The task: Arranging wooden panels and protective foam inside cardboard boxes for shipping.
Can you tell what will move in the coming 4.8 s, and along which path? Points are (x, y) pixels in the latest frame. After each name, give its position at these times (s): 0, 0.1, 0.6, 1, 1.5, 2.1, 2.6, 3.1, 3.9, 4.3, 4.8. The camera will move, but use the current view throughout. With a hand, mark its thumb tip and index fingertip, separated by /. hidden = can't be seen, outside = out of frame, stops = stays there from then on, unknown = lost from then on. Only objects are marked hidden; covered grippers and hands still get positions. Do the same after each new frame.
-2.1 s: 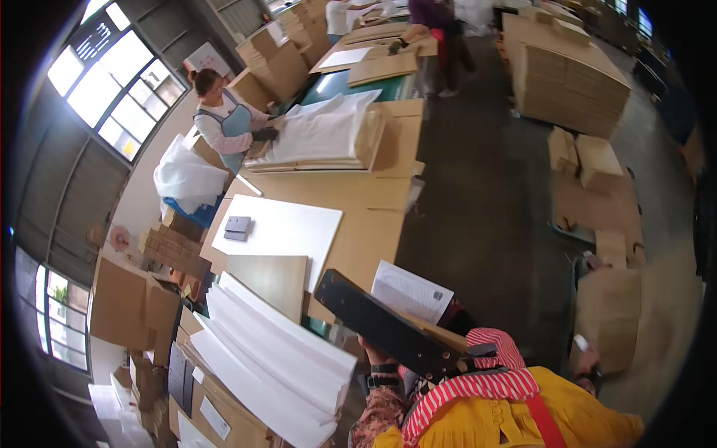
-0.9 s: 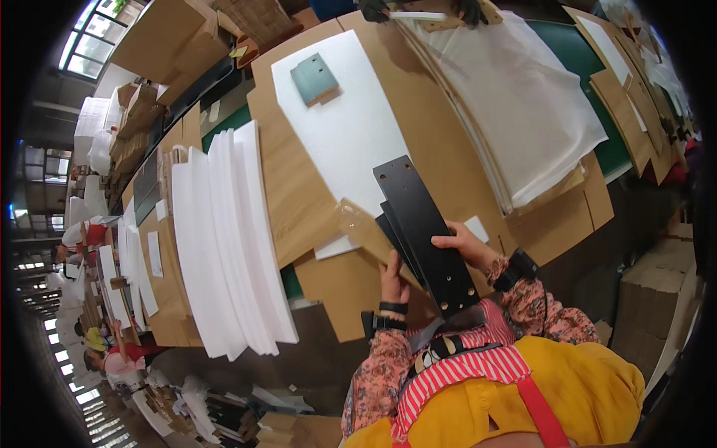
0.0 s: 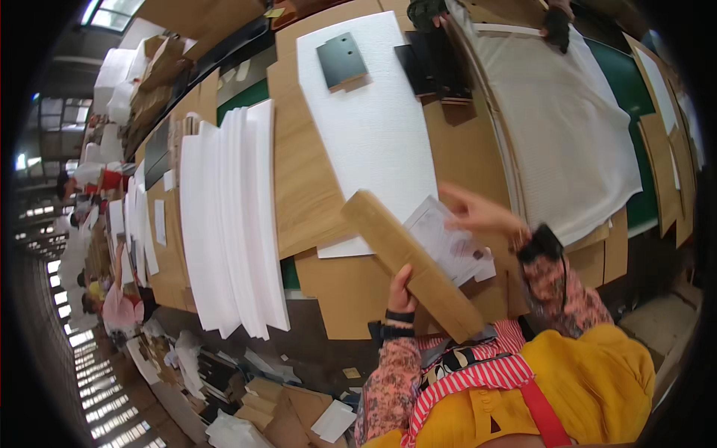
long narrow cardboard box: (412, 264) (422, 238) (410, 218) stops
printed instruction sheet: (446, 239) (461, 222) (448, 210) stops
large light wooden panel: (305, 168) (305, 168) (315, 171) (299, 168) (414, 220) (559, 162) (564, 167) (561, 168) (573, 171) stops
left hand: (403, 267)/(414, 257) (417, 232)/(426, 224) (311, 231)/(320, 232) (296, 224)/(304, 219) (371, 300)/(378, 298) (513, 218)/(508, 220) (522, 217)/(515, 218) (507, 233)/(500, 229) (517, 264)/(512, 246) stops
right hand: (446, 201)/(438, 172) (466, 228)/(462, 210) (464, 214)/(460, 200) (348, 189)/(352, 178) (488, 287)/(484, 255) (598, 213)/(601, 208) (604, 209)/(606, 203) (604, 209)/(607, 200) (601, 242)/(602, 226) stops

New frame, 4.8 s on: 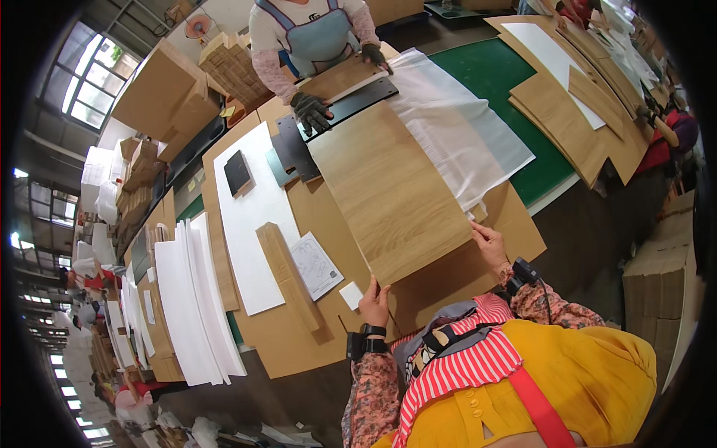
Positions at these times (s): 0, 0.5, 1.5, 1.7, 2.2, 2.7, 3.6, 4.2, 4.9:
large light wooden panel: (221, 253) (221, 253) (228, 245) (227, 246) (209, 235) (292, 256) (390, 187) stops
left hand: (385, 288)/(374, 274) (383, 287)/(372, 276) (235, 300)/(240, 303) (232, 301)/(238, 302) (209, 280)/(212, 279) (343, 336)/(332, 323) (396, 283)/(388, 287) (384, 285)/(378, 280) (382, 286)/(375, 272)
right hand: (474, 233)/(472, 222) (469, 235)/(467, 223) (495, 256)/(499, 245) (512, 247)/(516, 240) (488, 211)/(487, 201) (334, 252)/(334, 245) (445, 166)/(453, 165) (464, 220)/(465, 207) (474, 214)/(475, 201)

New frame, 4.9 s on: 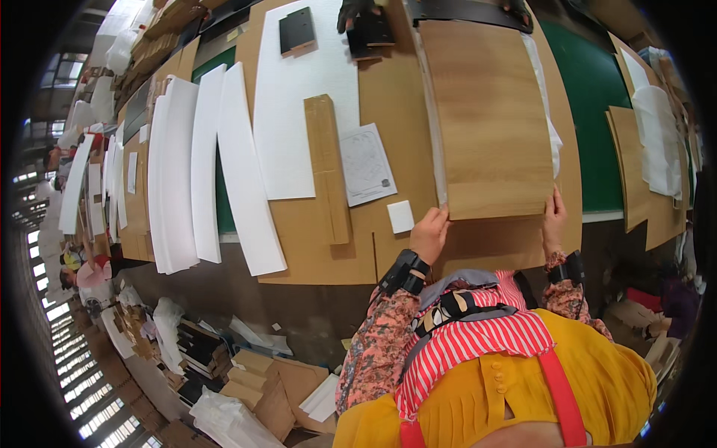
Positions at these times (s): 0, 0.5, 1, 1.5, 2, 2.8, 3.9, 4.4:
long narrow cardboard box: (327, 168) (326, 163) (555, 164) (549, 138) (552, 142) (557, 130) stops
printed instruction sheet: (366, 165) (366, 165) (366, 165) (366, 165) (374, 161) (465, 129) (473, 121) (473, 121)
small white foam block: (400, 216) (400, 216) (400, 216) (400, 216) (400, 216) (410, 214) (524, 47) (520, 46)
left hand: (442, 221)/(442, 203) (345, 194)/(312, 174) (535, 262)/(538, 211) (427, 252)/(418, 238) (384, 198)/(359, 197) (405, 193)/(395, 189) (524, 276)/(517, 278) (539, 276)/(539, 272)
right hand: (551, 196)/(554, 184) (436, 192)/(429, 181) (553, 177)/(551, 154) (553, 133)/(554, 118) (558, 135)/(560, 126) (483, 130)/(488, 107) (523, 49)/(530, 43) (539, 51)/(541, 54)

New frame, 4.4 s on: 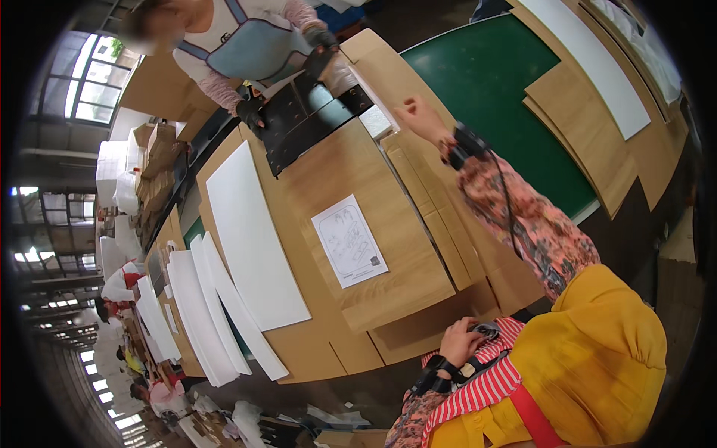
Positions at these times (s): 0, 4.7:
left hand: (481, 341)/(481, 337) (218, 424)/(220, 424)
right hand: (394, 113)/(407, 105) (192, 398)/(193, 397)

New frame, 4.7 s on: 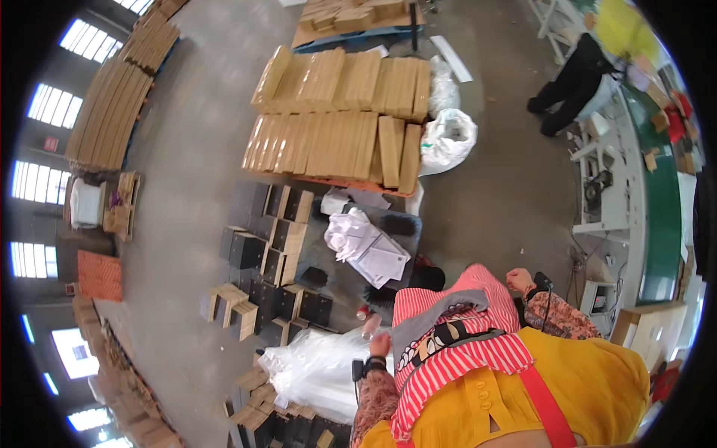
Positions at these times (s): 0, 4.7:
left hand: (388, 336)/(386, 333) (445, 434)/(443, 424)
right hand: (507, 277)/(505, 278) (491, 268)/(492, 261)

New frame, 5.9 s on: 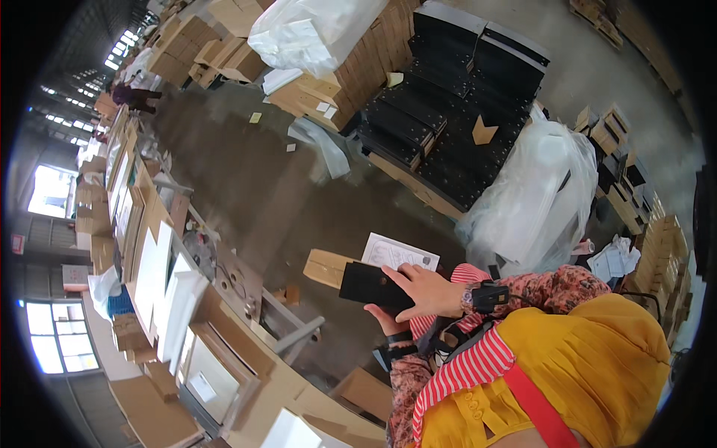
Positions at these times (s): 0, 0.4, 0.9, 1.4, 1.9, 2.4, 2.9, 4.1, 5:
long narrow cardboard box: (334, 269) (307, 197) (341, 184) (337, 166) (325, 169) (312, 175) (322, 171) (329, 146) (285, 124)
printed instruction sheet: (400, 255) (369, 200) (362, 178) (360, 166) (348, 171) (333, 177) (344, 173) (351, 141) (302, 116)
small black panel: (375, 286) (335, 223) (326, 188) (322, 165) (311, 169) (297, 174) (307, 169) (319, 151) hidden
bunch of long black panels: hidden hidden (392, 142) (392, 142) (391, 140) (391, 138) (384, 124) (389, 119) (276, 138)
left hand: (362, 307)/(380, 279) (329, 230)/(347, 224) (317, 183)/(328, 188) (316, 158)/(327, 167) (304, 160)/(315, 171) (291, 167)/(303, 176) (302, 162)/(313, 173) (310, 147)/(321, 150) (251, 144)/(273, 134)
right hand: (403, 311)/(392, 266) (350, 234)/(354, 209) (410, 135)/(422, 117) (418, 138)/(419, 122) (404, 143)/(404, 133) (401, 138)/(402, 133) (377, 124)/(376, 104) (394, 125)/(397, 112) (326, 20)/(328, 23)

